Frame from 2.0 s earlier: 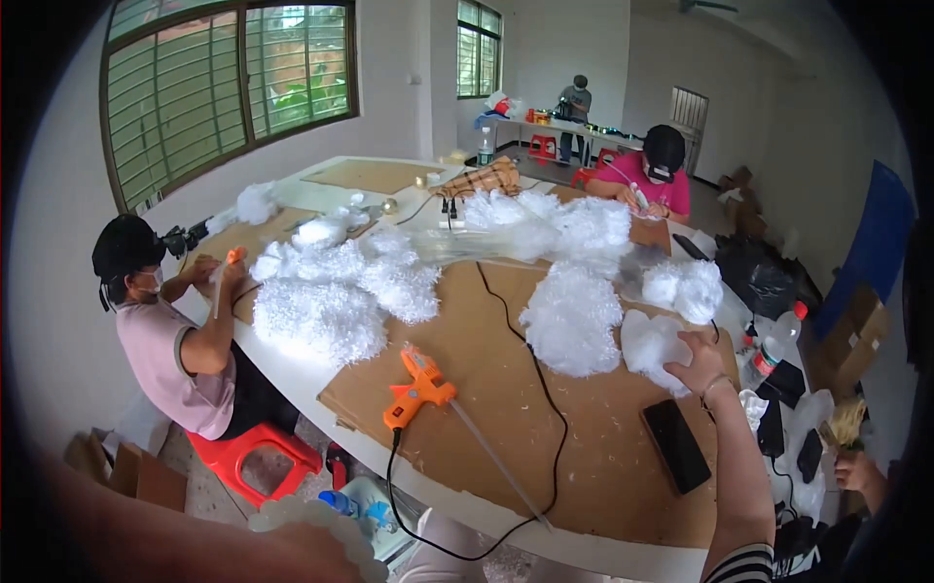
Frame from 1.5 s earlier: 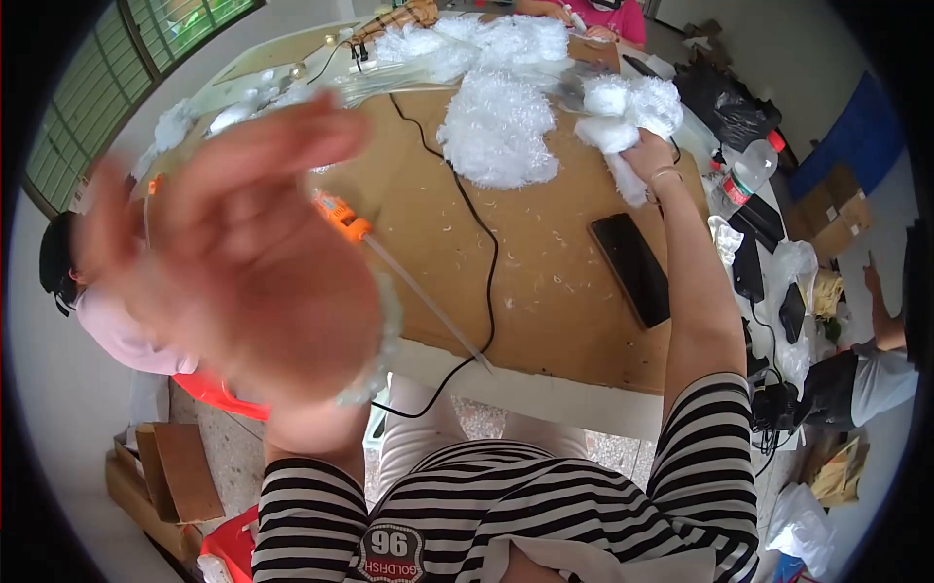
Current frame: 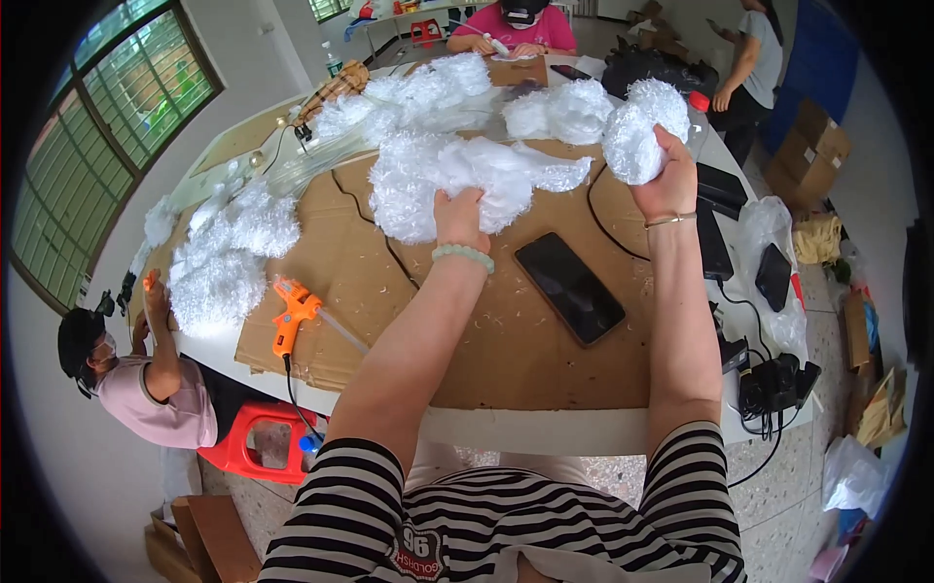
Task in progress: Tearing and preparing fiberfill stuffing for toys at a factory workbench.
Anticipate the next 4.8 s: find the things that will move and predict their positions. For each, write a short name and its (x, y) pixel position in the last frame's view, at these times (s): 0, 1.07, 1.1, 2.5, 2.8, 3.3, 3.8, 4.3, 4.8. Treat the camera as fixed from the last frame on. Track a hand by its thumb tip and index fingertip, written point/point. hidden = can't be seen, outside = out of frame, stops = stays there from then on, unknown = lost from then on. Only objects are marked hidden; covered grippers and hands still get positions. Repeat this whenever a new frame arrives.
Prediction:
stack of white fluffy fabric pieces: (486, 178) (452, 214) (447, 214) (346, 246) (348, 247) (355, 244) (365, 227) (360, 244) (358, 247)
white fluffy fabric bundle: (642, 131) (576, 111) stops
white fringed fabric piece: hidden hidden hidden (436, 80) (379, 119) (375, 132) hidden hidden hidden
white fringed fabric piece: hidden hidden hidden hidden hidden hidden hidden (390, 211) (459, 126)
left hand: (476, 188)/(459, 179) (462, 218)/(464, 205) (457, 220)/(457, 207) (312, 257)/(318, 254) (328, 246)/(326, 242) (335, 241)/(333, 235) (352, 234)/(354, 221) (347, 239)/(348, 232) (335, 252)/(325, 235)
right hand: (658, 129)/(644, 113) (477, 232)/(471, 196) (471, 231)/(468, 196) (460, 71)/(448, 71) (402, 100)/(390, 100) (398, 93)/(386, 98) (374, 209)/(370, 199) (389, 183)/(392, 183) (463, 109)/(448, 89)

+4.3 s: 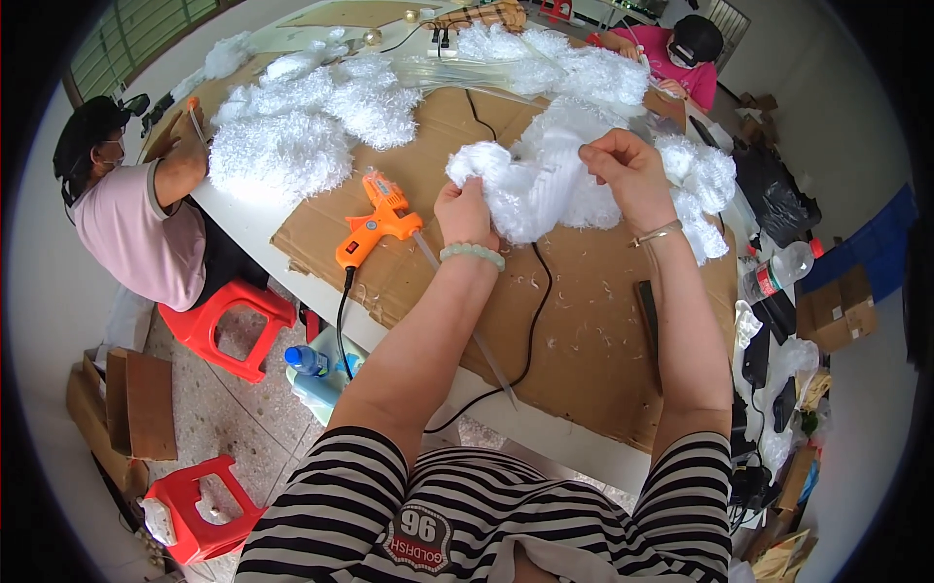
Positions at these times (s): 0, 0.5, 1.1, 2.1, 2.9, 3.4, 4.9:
stack of white fluffy fabric pieces: (496, 187) (492, 188) (507, 184) (493, 185) (525, 186) (489, 173) (534, 193)
white fringed fabric piece: (562, 178) (682, 156) (583, 182) (580, 184) hidden hidden hidden
left hand: (485, 174)/(489, 167) (466, 180)/(460, 155) (489, 174)/(478, 148) (475, 179)/(461, 166) (516, 171)/(515, 152) (470, 178)/(462, 169) (525, 173)/(526, 167)
right hand: (586, 155)/(587, 156) (706, 152)/(700, 123) (614, 143)/(631, 157) (659, 97)/(653, 96) (538, 164)/(538, 166) (671, 114)/(661, 108) (548, 165)/(554, 166)

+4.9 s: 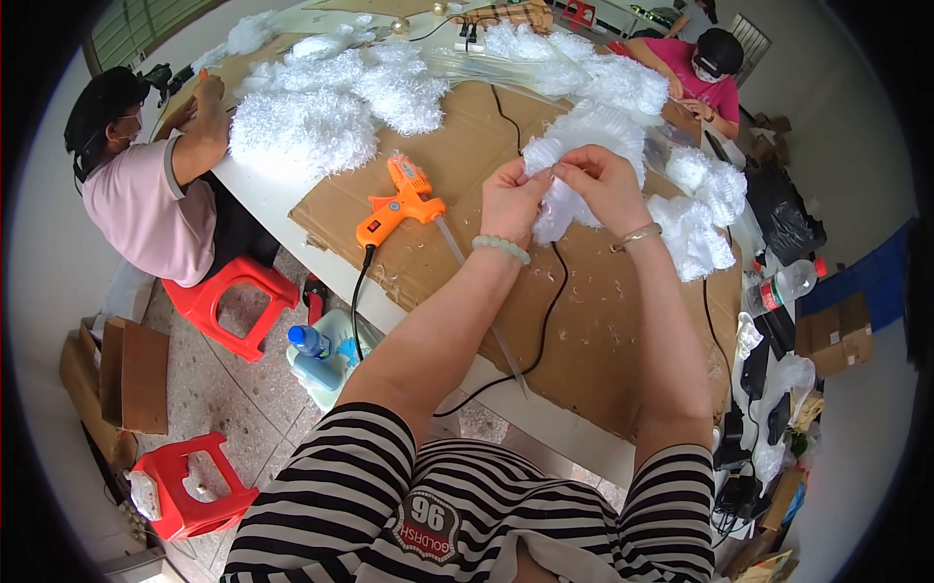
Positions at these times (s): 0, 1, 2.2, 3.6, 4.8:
stack of white fluffy fabric pieces: (555, 189) (506, 188) (548, 193) (591, 173) hidden
left hand: (547, 169)/(549, 163) (481, 163)/(489, 168) (521, 159)/(521, 164) (630, 163)/(618, 142) (558, 101)/(555, 92)
right hand: (570, 163)/(575, 165) (760, 138)/(755, 107) (581, 171)/(587, 170) (708, 198)/(704, 189) (632, 151)/(641, 159)

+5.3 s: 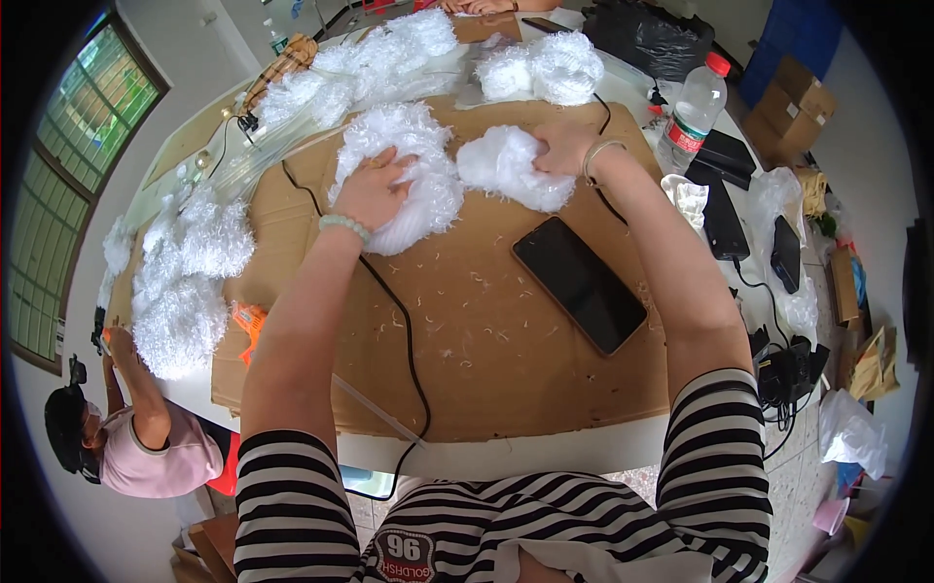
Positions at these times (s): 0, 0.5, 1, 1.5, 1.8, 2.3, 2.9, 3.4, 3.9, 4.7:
thin bunch of white fabric pieces: hidden hidden (574, 120) (511, 155) (406, 229) (401, 252) (276, 246) (263, 247) (335, 250) (366, 205)
left hand: (396, 186)/(411, 160) (429, 137)/(417, 101) (515, 191)/(518, 183) (477, 146)/(484, 138) (358, 195)/(387, 176) (396, 243)/(403, 241) (275, 261)/(278, 255) (270, 248)/(271, 241) (326, 232)/(311, 212) (382, 233)/(366, 207)
right hand: (539, 158)/(540, 144) (552, 117)/(545, 117) (594, 107)/(585, 99) (507, 145)/(513, 125) (425, 222)/(401, 191) (414, 224)/(409, 213) (493, 100)/(474, 83) (382, 130)/(403, 122) (313, 208)/(320, 198) (519, 146)/(540, 124)

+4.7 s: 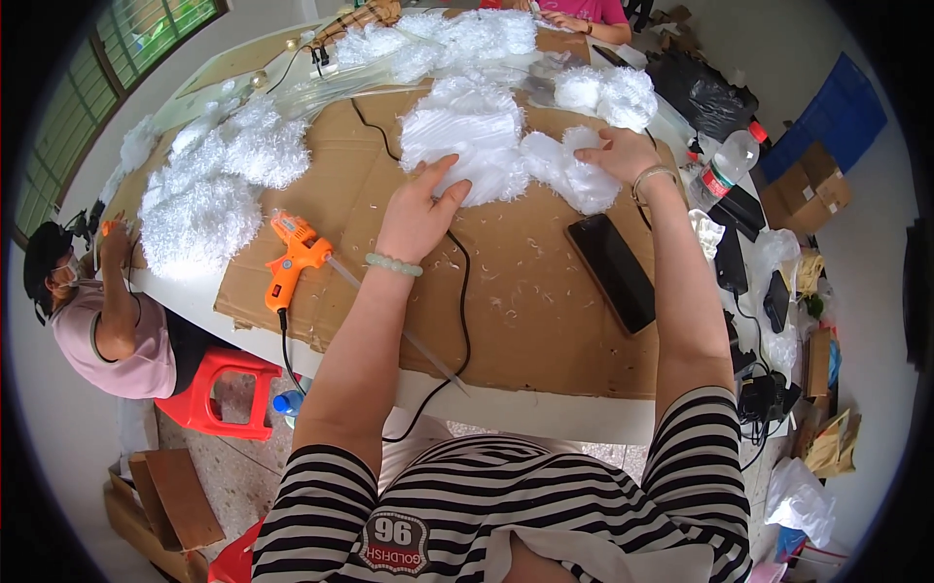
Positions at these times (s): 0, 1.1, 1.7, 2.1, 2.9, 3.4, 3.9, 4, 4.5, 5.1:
thin bunch of white fabric pieces: hidden (585, 134) (630, 164) (529, 218) (490, 227) (444, 180) (360, 182) (369, 184) (412, 218) (458, 138)
left hand: (460, 183)/(448, 157) (581, 178)/(563, 140) (547, 129)/(547, 122) (493, 180)/(505, 172) (481, 210)/(485, 195) (381, 174)/(382, 175) (343, 179)/(346, 171) (353, 175)/(357, 162) (408, 165)/(413, 157) (409, 112)/(407, 107)
right hand: (584, 151)/(602, 138) (584, 123)/(584, 129) (662, 105)/(652, 102) (528, 161)/(514, 156) (511, 200)/(512, 189) (579, 141)/(576, 137) (521, 83)/(529, 88) (492, 75)/(506, 83) (415, 145)/(429, 137) (512, 104)/(528, 112)

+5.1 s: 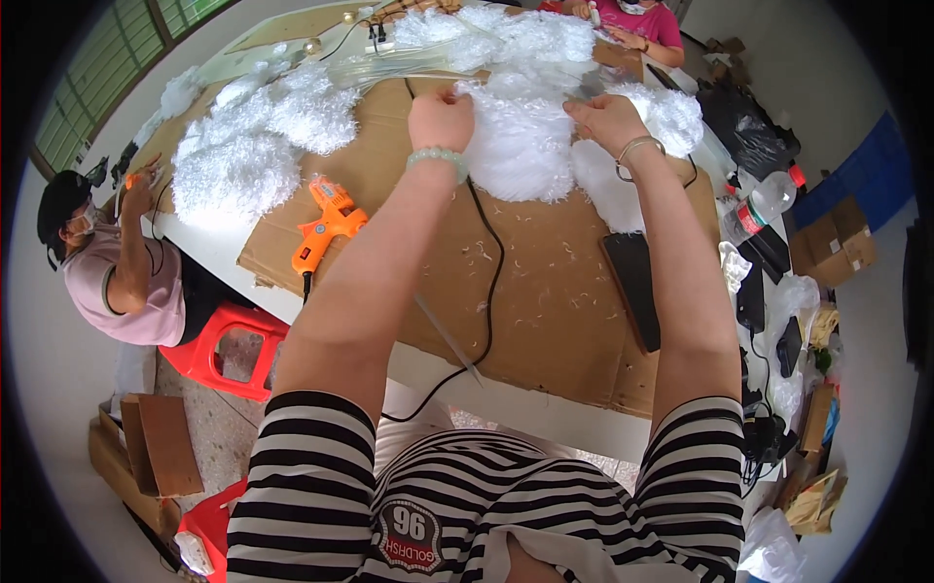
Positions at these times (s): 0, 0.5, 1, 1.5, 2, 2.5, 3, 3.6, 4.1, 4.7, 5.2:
bunch of white fluffy fabric pieces: (610, 185) (607, 187) (640, 155) (520, 193) (519, 219) (523, 229) (509, 217) (472, 194) (453, 188) (472, 183) (480, 185)
thin bunch of white fabric pieces: (514, 131) (541, 148) (541, 148) hidden hidden hidden hidden hidden hidden hidden hidden
white fringed fabric piece: hidden hidden hidden hidden hidden hidden hidden (580, 156) (675, 122) (495, 107) (496, 99)
left hand: (467, 98)/(465, 93) (530, 166)/(530, 147) (559, 138)/(543, 100) (536, 163)/(539, 159) (503, 165)/(521, 174) (515, 178)/(521, 173) (513, 175)/(515, 165) (459, 159)/(453, 153) (427, 160)/(422, 157) (453, 153)/(443, 150) (455, 152)/(447, 148)
right hand: (568, 108)/(581, 119) (602, 194)/(618, 173) (638, 149)/(639, 145) (562, 160)/(574, 136) (551, 170)/(559, 167) (555, 180)/(556, 174) (562, 183)/(558, 167) (619, 149)/(623, 132) (695, 69)/(687, 60) (532, 119)/(551, 108) (545, 127)/(545, 124)

